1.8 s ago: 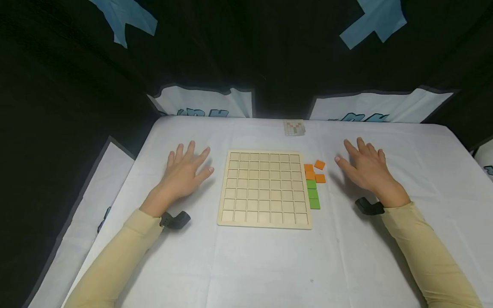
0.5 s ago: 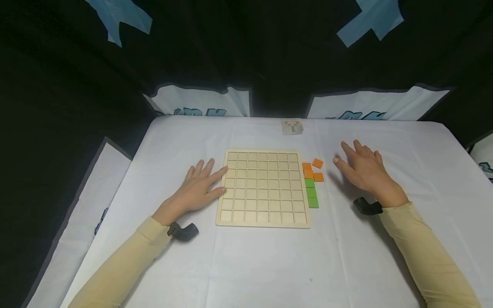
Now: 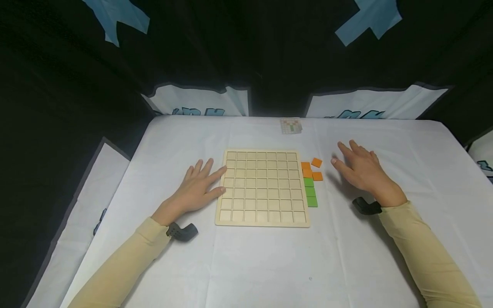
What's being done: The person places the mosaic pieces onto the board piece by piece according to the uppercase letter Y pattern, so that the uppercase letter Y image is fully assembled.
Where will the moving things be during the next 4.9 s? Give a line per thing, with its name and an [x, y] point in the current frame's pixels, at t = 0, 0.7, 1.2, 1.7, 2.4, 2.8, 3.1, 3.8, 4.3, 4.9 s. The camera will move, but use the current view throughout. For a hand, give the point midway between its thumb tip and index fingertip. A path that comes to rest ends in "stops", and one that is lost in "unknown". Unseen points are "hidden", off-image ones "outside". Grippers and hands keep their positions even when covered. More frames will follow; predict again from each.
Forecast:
right hand: [329, 152] [320, 159] [310, 168] [306, 176] [302, 180] stops

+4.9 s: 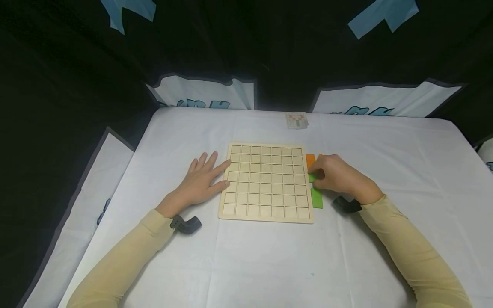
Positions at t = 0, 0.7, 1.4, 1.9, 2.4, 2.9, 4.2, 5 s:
green square mosaic tile: [313, 178] [308, 175] [279, 181] [269, 186] [266, 193] [266, 196] stops
right hand: [306, 179] [301, 177] [276, 184] [265, 189] [261, 195] [260, 197] stops

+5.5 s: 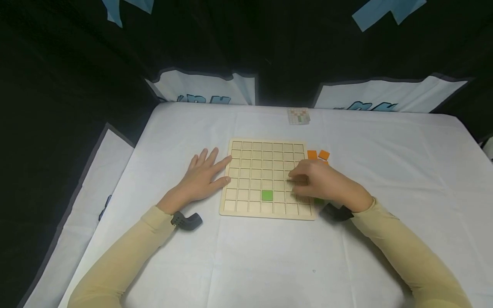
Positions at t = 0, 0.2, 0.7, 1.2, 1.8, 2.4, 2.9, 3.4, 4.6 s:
green square mosaic tile: hidden hidden [318, 189] [318, 189] [317, 186] [317, 185] [317, 185] [317, 185] [302, 180]
right hand: [287, 185] [297, 183] [312, 187] [312, 187] [312, 184] [311, 185] [311, 186] [311, 186] [295, 181]

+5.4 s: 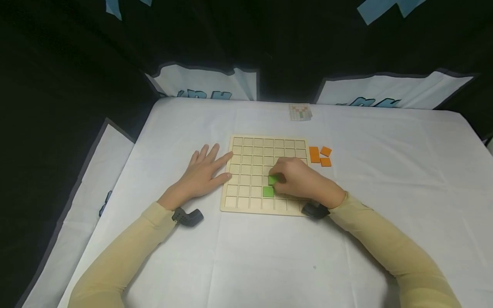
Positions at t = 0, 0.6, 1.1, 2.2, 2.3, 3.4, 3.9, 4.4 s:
right hand: [268, 180] [265, 181] [261, 180] [261, 180] [261, 180] [264, 177] [291, 173] [312, 179]

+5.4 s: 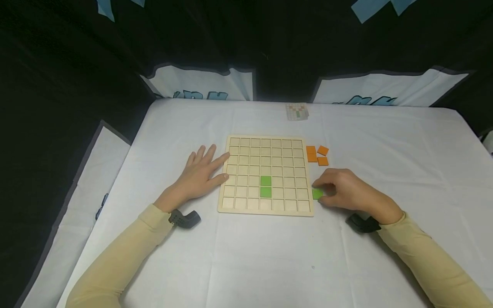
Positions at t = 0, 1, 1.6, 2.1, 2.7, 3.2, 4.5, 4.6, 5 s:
green square mosaic tile: [318, 193] [319, 192] [318, 182] [301, 174] [277, 167] [267, 162] [266, 170] stops
right hand: [310, 193] [313, 192] [311, 183] [295, 175] [272, 168] [264, 163] [260, 170] stops

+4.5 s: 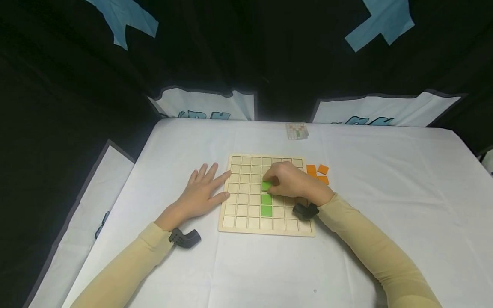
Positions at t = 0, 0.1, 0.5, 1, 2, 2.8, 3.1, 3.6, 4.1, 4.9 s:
orange square mosaic tile: [323, 169] [323, 169] [323, 169] [323, 169] [323, 169] [323, 169] [323, 169] [322, 169] [321, 168] [309, 166]
right hand: [260, 186] [260, 187] [260, 188] [260, 189] [273, 179] [317, 165] [317, 166] [315, 168] [314, 169] [304, 166]

